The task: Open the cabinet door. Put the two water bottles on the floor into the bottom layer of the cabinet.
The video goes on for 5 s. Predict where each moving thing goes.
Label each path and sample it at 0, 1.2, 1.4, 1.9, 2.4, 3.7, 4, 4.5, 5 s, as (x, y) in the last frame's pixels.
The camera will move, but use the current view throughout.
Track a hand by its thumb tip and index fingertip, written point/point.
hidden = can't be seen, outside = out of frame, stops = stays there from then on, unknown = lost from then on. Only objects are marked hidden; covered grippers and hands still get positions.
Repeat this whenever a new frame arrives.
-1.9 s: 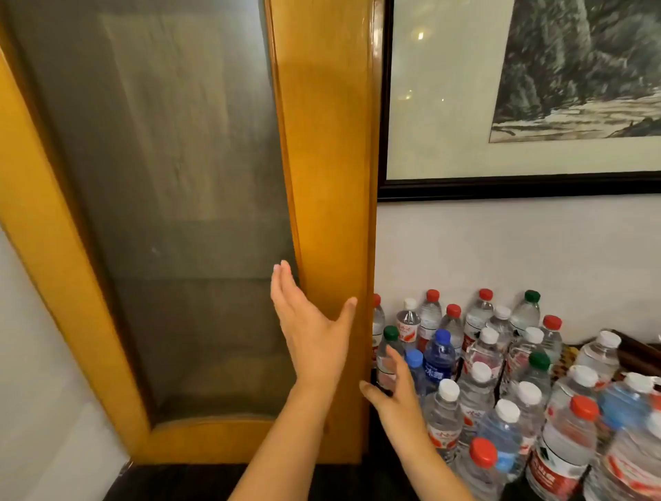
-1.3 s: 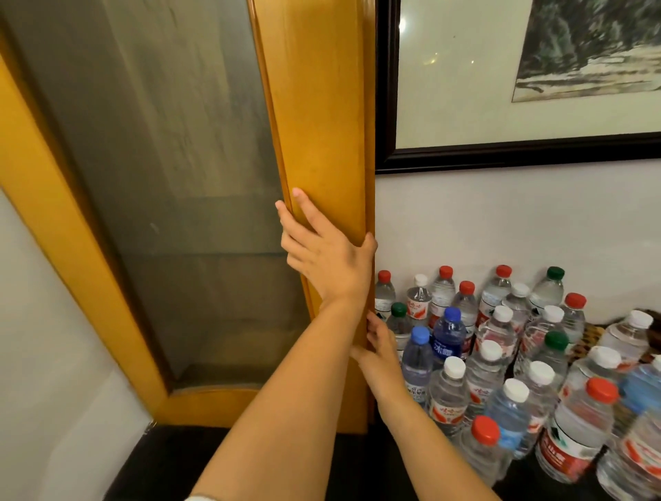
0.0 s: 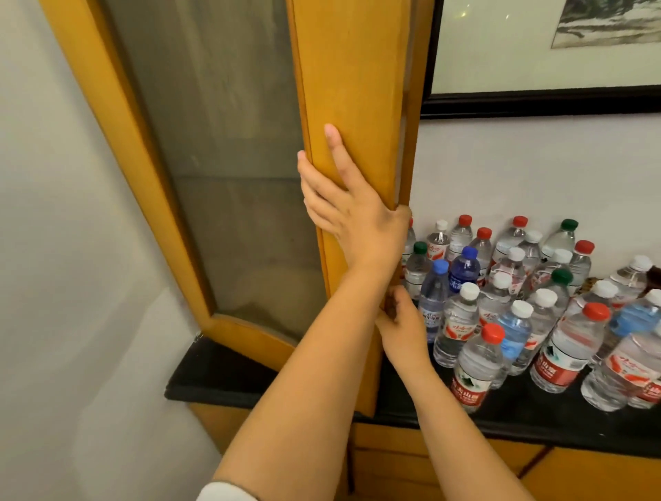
wooden cabinet door with glass pane: (243, 176) (141, 232) (119, 233) (89, 236) (109, 369) stops
red-capped Nongfu Spring bottle: (477, 369) (477, 369) (477, 369) (477, 369) (477, 369) (448, 391) (448, 394) (410, 414) (312, 373)
blue-label white-capped bottle: (509, 341) hidden hidden hidden hidden (508, 339) (508, 337) (503, 351) (391, 331)
left hand: (400, 207)/(325, 133) outside outside outside outside (506, 380)/(473, 335) (507, 382)/(482, 339) (455, 373)/(428, 351) (324, 331)/(315, 318)
right hand: (366, 304)/(375, 292) outside outside outside outside (498, 351)/(519, 337) (485, 338)/(522, 332) (489, 353)/(517, 340) (390, 333)/(397, 320)

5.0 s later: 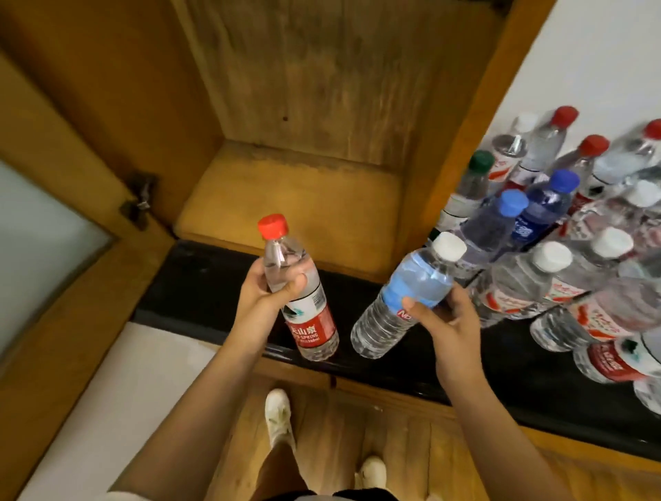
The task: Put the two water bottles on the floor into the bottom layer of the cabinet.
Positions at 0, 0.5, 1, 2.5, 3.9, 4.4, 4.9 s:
red-capped Nongfu Spring bottle: (299, 292) (202, 156) (219, 158) (212, 108) hidden hidden hidden
blue-label white-capped bottle: (408, 296) (270, 172) (269, 162) (246, 101) hidden hidden hidden
left hand: (306, 282)/(297, 258) (240, 181)/(215, 150) (248, 199)/(220, 168) (226, 144)/(201, 124) outside outside outside/(451, 491)
right hand: (406, 303)/(419, 274) (261, 183)/(293, 160) (260, 194)/(280, 164) (238, 134)/(258, 116) outside outside outside

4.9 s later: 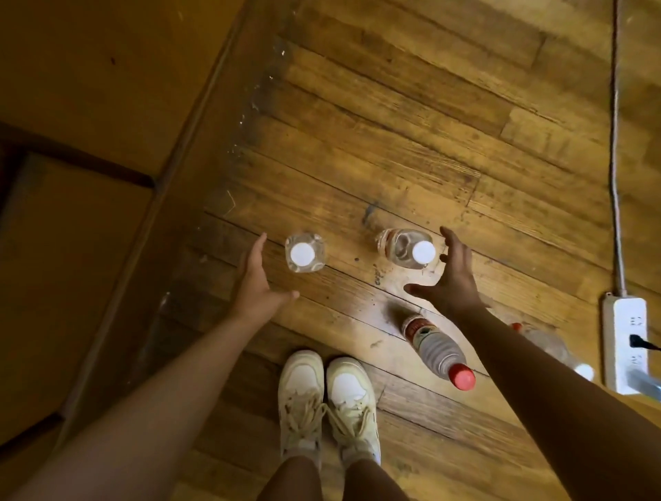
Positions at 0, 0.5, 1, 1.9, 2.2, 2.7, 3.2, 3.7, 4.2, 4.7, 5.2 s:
white-capped Wahaha bottle: (304, 252) (307, 253) (261, 306) hidden hidden hidden hidden hidden hidden hidden hidden
white-capped Wahaha bottle: (405, 248) (399, 246) (445, 293) hidden hidden hidden hidden hidden hidden hidden hidden
left hand: (299, 293)/(264, 234) (316, 278)/(307, 233) (288, 339)/(268, 276) unknown
right hand: (403, 292)/(439, 230) (396, 271)/(418, 228) (420, 308)/(459, 262) unknown

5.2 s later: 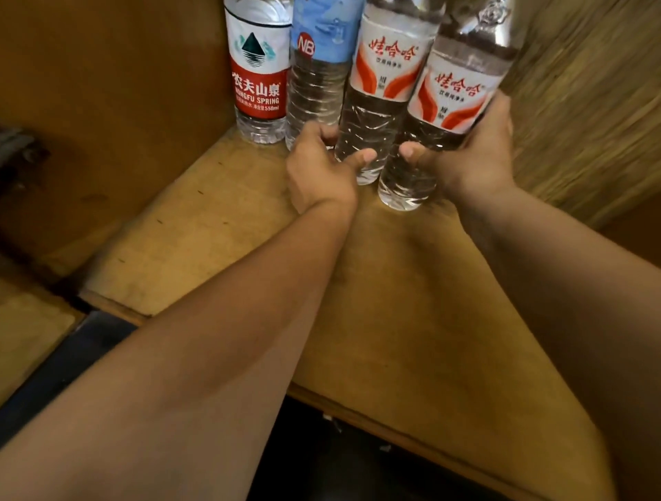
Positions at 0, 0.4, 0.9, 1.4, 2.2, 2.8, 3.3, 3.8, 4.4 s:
white-capped Wahaha bottle: (384, 77) (384, 74) (384, 73) (356, 104) stops
white-capped Wahaha bottle: (451, 103) (450, 91) (448, 88) (433, 105) stops
left hand: (371, 151)/(342, 133) (367, 144)/(340, 134) (362, 144)/(339, 135) (358, 189)/(348, 150) outside unknown
right hand: (402, 142)/(468, 86) (402, 136)/(474, 86) (405, 137)/(457, 107) (404, 167)/(469, 129) outside unknown

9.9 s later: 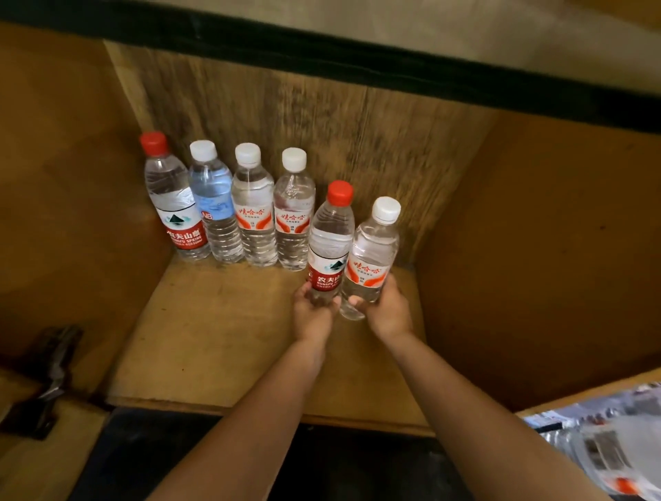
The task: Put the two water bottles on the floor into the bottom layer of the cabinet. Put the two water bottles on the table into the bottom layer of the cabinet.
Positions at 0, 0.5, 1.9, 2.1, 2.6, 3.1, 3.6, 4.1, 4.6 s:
red-capped Nongfu Spring bottle: (330, 245) (337, 226) (333, 223) (336, 217) stops
white-capped Wahaha bottle: (370, 258) (377, 236) (372, 231) (375, 223) stops
white-capped Wahaha bottle: (609, 455) (609, 455) (609, 455) (609, 455) (609, 455) (609, 455) (614, 449) (607, 486) (403, 476)
white-capped Wahaha bottle: outside outside outside outside outside outside outside outside (500, 484)
left hand: (339, 302)/(315, 283) (341, 289)/(331, 257) (349, 279)/(348, 251) (342, 299)/(338, 280) (379, 400)/(403, 384) outside/(576, 449) outside outside outside/(455, 436)
right hand: (349, 297)/(373, 271) (358, 268)/(380, 250) (362, 254)/(383, 231) (356, 267)/(387, 241) (437, 471)/(422, 447) outside outside outside outside/(549, 464)

